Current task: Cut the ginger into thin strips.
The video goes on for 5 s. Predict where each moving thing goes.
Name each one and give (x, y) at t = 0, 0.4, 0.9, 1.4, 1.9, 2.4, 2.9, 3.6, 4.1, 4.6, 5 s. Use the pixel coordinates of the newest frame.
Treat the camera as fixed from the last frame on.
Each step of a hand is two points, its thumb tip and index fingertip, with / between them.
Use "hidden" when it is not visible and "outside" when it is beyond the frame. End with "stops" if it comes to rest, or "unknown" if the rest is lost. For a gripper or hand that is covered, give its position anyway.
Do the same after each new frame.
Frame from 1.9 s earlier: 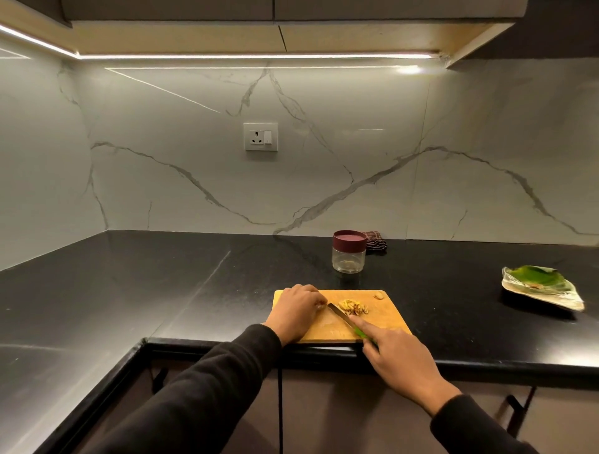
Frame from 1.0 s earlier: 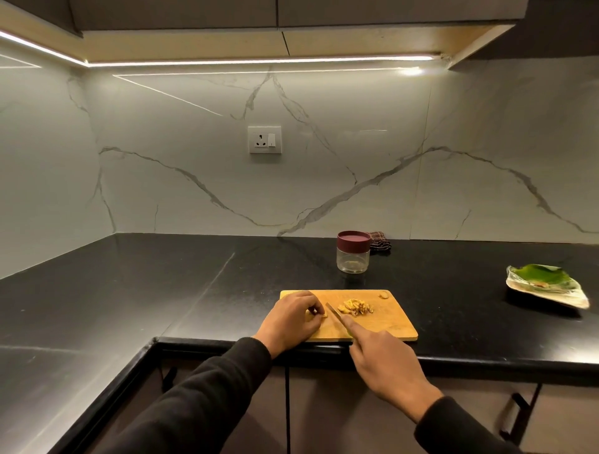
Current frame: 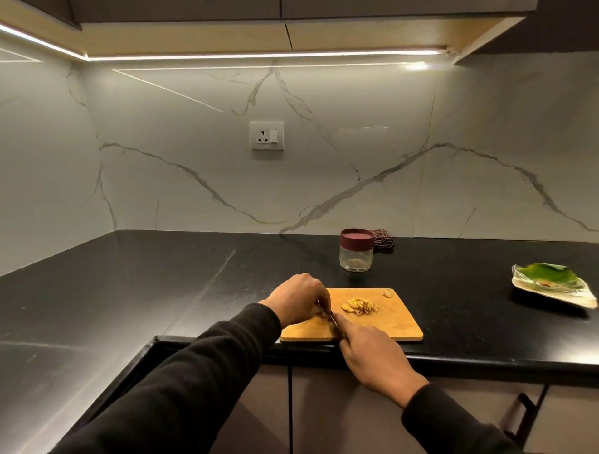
right hand: (337, 331)/(332, 300) (356, 348)/(341, 308) (355, 346)/(339, 306) (354, 345)/(345, 307) (343, 335)/(336, 302) (340, 331)/(332, 299) (357, 347)/(339, 311) (356, 342)/(345, 307) (343, 330)/(334, 298) (339, 332)/(332, 300) (360, 343)/(344, 306)

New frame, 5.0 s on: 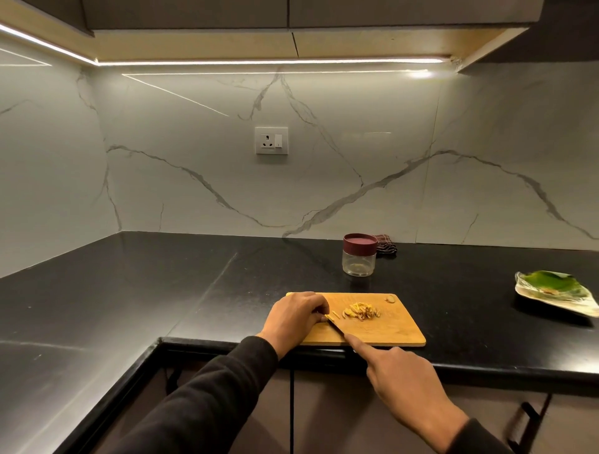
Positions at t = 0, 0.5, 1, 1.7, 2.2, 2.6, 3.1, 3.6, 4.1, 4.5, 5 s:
knife with green handle: (341, 332) (340, 331) (340, 331) (342, 327) (333, 325) (331, 323) (340, 330) (339, 329) (348, 329) (333, 324) (333, 324)
left hand: (327, 313)/(329, 308) (327, 311)/(333, 296) (327, 312)/(336, 295) (325, 312)/(327, 310) (325, 311)/(326, 308) (325, 311)/(325, 309) (327, 313)/(331, 308) (326, 312)/(338, 301) (325, 313)/(326, 312) stops
right hand: (362, 347)/(347, 310) (359, 350)/(345, 311) (359, 349)/(345, 311) (350, 340)/(346, 306) (339, 333)/(333, 299) (342, 340)/(334, 306) (366, 350)/(347, 309) (360, 350)/(343, 311) (361, 338)/(353, 301) (340, 334)/(333, 303) (337, 335)/(332, 305)

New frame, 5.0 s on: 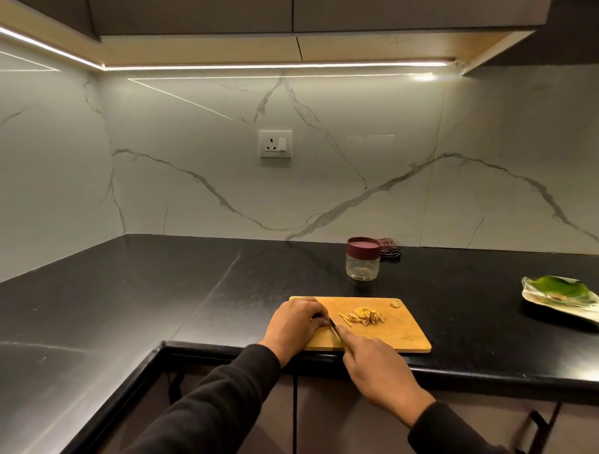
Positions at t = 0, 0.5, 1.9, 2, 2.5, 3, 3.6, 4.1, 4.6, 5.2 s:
knife with green handle: (337, 330) (341, 336) (346, 327) (342, 328) (337, 331) (341, 336) (346, 338) (339, 330) (349, 336) (356, 331)
left hand: (328, 314)/(329, 314) (329, 316)/(329, 313) (327, 316)/(328, 314) (327, 315)/(329, 314) (326, 314)/(328, 313) (327, 315)/(327, 314) (324, 317)/(345, 318) (308, 308)/(321, 304) (312, 309)/(320, 305) (299, 302)/(308, 303)
right hand: (341, 341)/(336, 310) (364, 358)/(347, 317) (356, 345)/(353, 308) (351, 345)/(345, 308) (343, 340)/(334, 310) (365, 352)/(350, 313) (370, 358)/(349, 319) (351, 346)/(344, 309) (358, 345)/(348, 313) (364, 340)/(354, 311)

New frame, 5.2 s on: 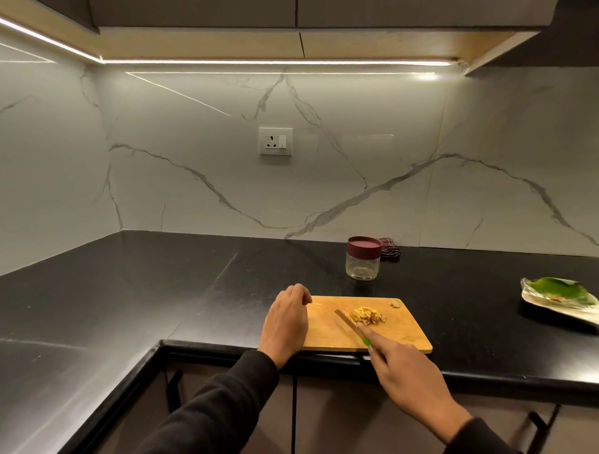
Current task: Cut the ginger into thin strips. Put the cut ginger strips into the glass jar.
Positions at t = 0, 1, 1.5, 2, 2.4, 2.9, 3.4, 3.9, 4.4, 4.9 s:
knife with green handle: (358, 331) (397, 324) (383, 323) (392, 311) (393, 317) hidden hidden hidden (394, 318) (394, 318)
pile of ginger strips: (368, 316) (368, 316) (368, 316) (368, 316) (368, 316) (358, 312) (351, 310) (352, 309) (350, 317) (350, 317)
left hand: (300, 301)/(309, 303) (305, 303)/(312, 305) (306, 303)/(313, 305) (307, 304)/(313, 307) (309, 305)/(316, 307) (349, 321)/(353, 300) (338, 311)/(344, 295) (347, 322)/(350, 302) (333, 299)/(344, 292) (337, 302)/(350, 287)
right hand: (365, 340)/(356, 311) (402, 330)/(401, 298) (390, 333)/(387, 300) (402, 320)/(399, 296) (396, 323)/(397, 307) (354, 322)/(356, 290) (352, 307)/(345, 301) (350, 321)/(343, 305) (366, 296)/(355, 286) (369, 303)/(352, 288)

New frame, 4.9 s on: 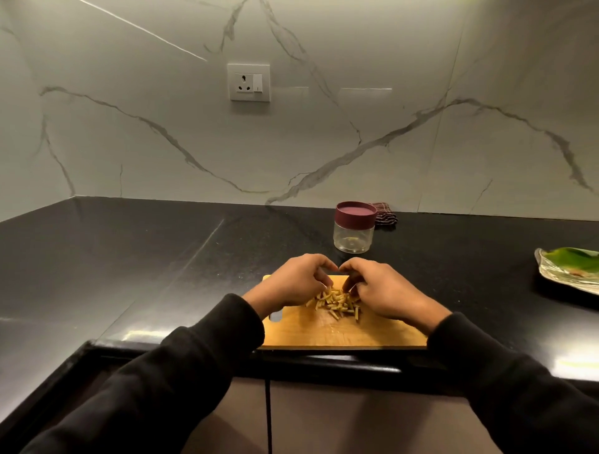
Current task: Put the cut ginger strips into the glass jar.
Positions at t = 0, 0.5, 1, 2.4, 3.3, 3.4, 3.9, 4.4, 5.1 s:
clear glass jar: (353, 238) (353, 238) (352, 237) (312, 235) (312, 239) stops
maroon jar lid: (356, 214) (356, 214) (349, 212) (325, 220) (329, 229) (330, 230) (332, 228) (356, 233) (355, 255)
left hand: (320, 283)/(337, 265) (341, 235)/(335, 214) (348, 240)/(336, 204) (324, 255)/(319, 207) (324, 262)/(319, 208) (323, 262)/(319, 209) (323, 259)/(317, 209) (323, 252)/(310, 209) (321, 256)/(311, 215)
right hand: (359, 284)/(340, 266) (356, 227)/(363, 205) (335, 220)/(357, 193) (315, 239)/(318, 199) (323, 223)/(333, 179) (321, 228)/(332, 186) (341, 253)/(318, 198) (351, 246)/(355, 214) (368, 268)/(361, 243)

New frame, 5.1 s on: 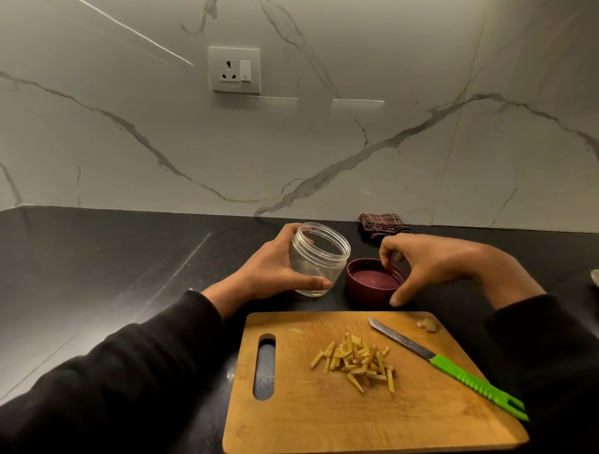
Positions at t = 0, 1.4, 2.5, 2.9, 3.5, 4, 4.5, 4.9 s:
maroon jar lid: (373, 282) (369, 269) (369, 269) (369, 269) (369, 269) (369, 269) (369, 269) hidden
pile of ginger strips: (356, 360) (337, 350) (328, 345) (328, 345) (334, 341) (336, 340) (333, 332) (327, 305)
left hand: (327, 284)/(311, 228) (322, 293)/(315, 240) (320, 293)/(313, 241) (315, 291)/(312, 239) (319, 290)/(314, 239) stops
right hand: (391, 300)/(380, 266) (345, 362)/(311, 345) (321, 320)/(292, 306) (313, 350)/(292, 317) (343, 385)/(293, 339) (339, 371)/(301, 344) (323, 351)/(303, 341) (321, 313)/(306, 304)

